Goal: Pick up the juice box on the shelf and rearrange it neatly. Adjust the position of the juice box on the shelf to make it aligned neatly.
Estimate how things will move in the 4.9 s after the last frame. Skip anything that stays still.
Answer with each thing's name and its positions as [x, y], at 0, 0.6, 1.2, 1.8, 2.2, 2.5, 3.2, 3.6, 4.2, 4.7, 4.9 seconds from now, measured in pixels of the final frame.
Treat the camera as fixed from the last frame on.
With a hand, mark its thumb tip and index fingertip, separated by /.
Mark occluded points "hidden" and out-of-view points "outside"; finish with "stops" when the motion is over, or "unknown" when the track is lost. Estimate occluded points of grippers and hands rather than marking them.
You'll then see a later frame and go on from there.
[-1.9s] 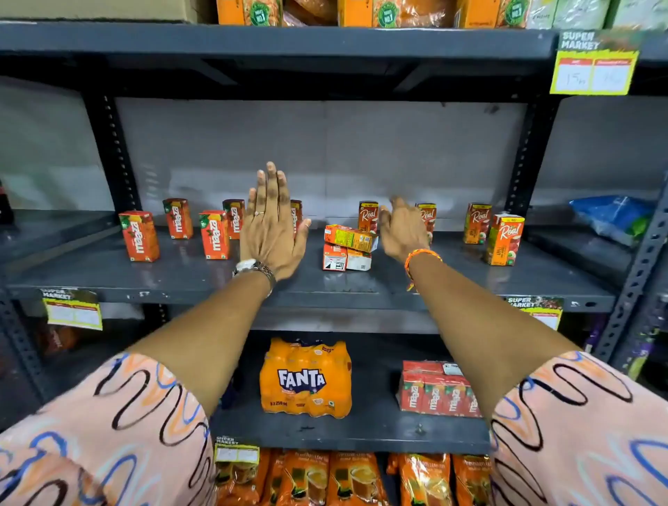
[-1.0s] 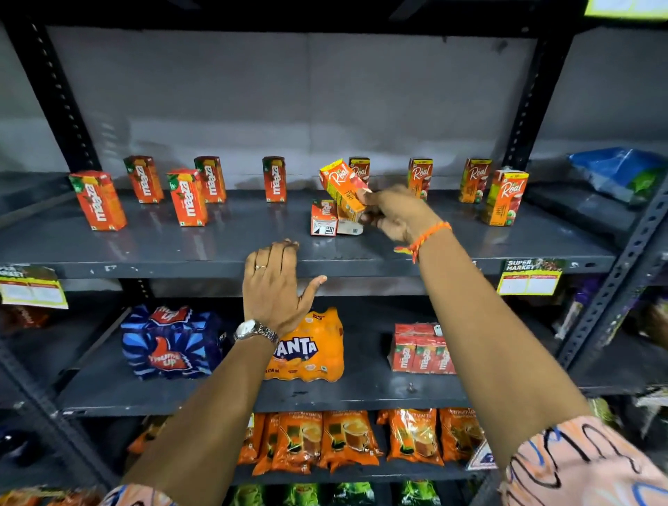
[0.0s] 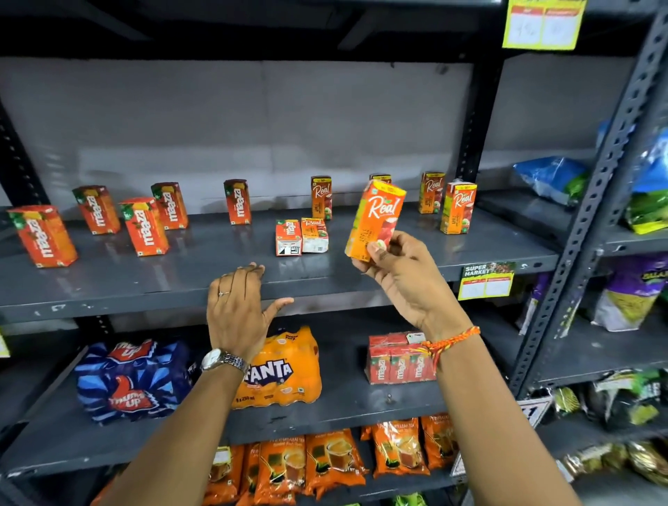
orange Real juice box: [376, 221] [389, 213] stops
orange Real juice box: [314, 236] [314, 236] [314, 236] [304, 229] [301, 231] [311, 211] [339, 210] [335, 206] [332, 214] stops
left hand: [287, 294]/[255, 272] [287, 292]/[254, 272] [283, 295]/[253, 271] [259, 294]/[230, 267] [260, 294]/[229, 268] [259, 294]/[228, 269] [259, 296]/[228, 272] [257, 296]/[228, 273] [257, 296]/[228, 271] [213, 293]/[191, 268] [158, 291]/[142, 271]
right hand: [371, 246]/[368, 236] [390, 229]/[400, 222] [397, 212]/[405, 202] [300, 226]/[317, 233] [308, 218]/[313, 231] [318, 217]/[319, 215] [343, 230]/[350, 207] [333, 222]/[341, 217] [329, 233]/[347, 224] [283, 236]/[301, 251] [273, 232]/[290, 241]

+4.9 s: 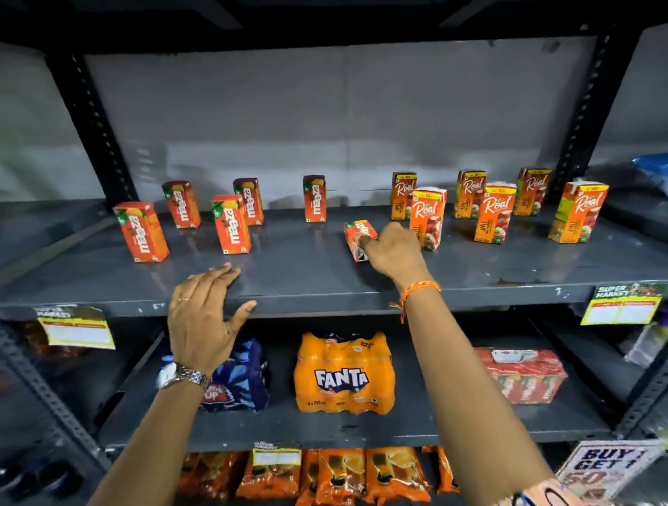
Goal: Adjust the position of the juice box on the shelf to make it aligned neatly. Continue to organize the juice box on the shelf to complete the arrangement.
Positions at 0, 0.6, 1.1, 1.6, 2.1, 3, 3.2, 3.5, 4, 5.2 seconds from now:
red-orange Maaza juice box: [360, 239] [333, 223] [292, 206] [314, 218] [309, 221] stops
left hand: [250, 294]/[232, 271] [232, 299]/[217, 281] [227, 294]/[217, 281] [227, 295]/[217, 280] [227, 291]/[218, 284] [236, 250]/[231, 232] [236, 249]/[232, 231] [235, 249]/[232, 232] [216, 251]/[201, 244] [428, 245]/[411, 227]
right hand: [363, 235]/[379, 245] [337, 233]/[336, 232] [295, 243]/[302, 217] [289, 252]/[307, 232] [299, 245]/[317, 229] [310, 242]/[317, 231] [310, 243]/[318, 232] [308, 244]/[320, 230] [386, 246]/[376, 226] [500, 236]/[489, 227]

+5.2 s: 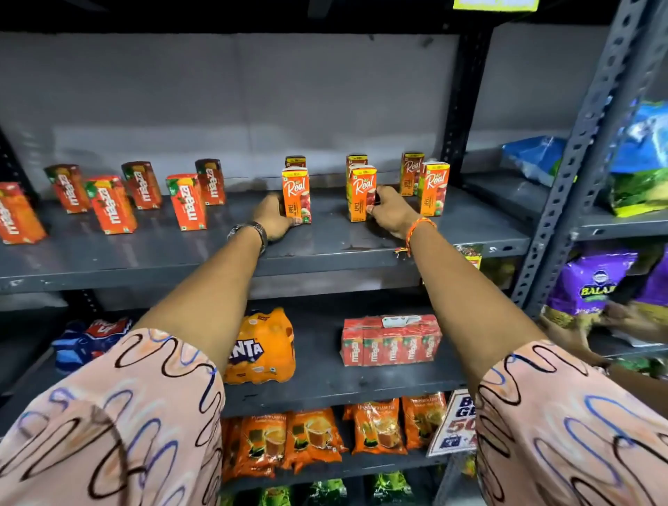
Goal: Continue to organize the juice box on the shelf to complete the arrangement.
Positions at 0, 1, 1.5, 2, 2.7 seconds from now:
left hand: [304, 221]/[294, 205] [302, 224]/[281, 203] [315, 252]/[281, 238] stops
right hand: [367, 211]/[362, 203] [367, 208]/[366, 199] [407, 197]/[459, 188] [413, 204]/[450, 192] [347, 213]/[374, 200]

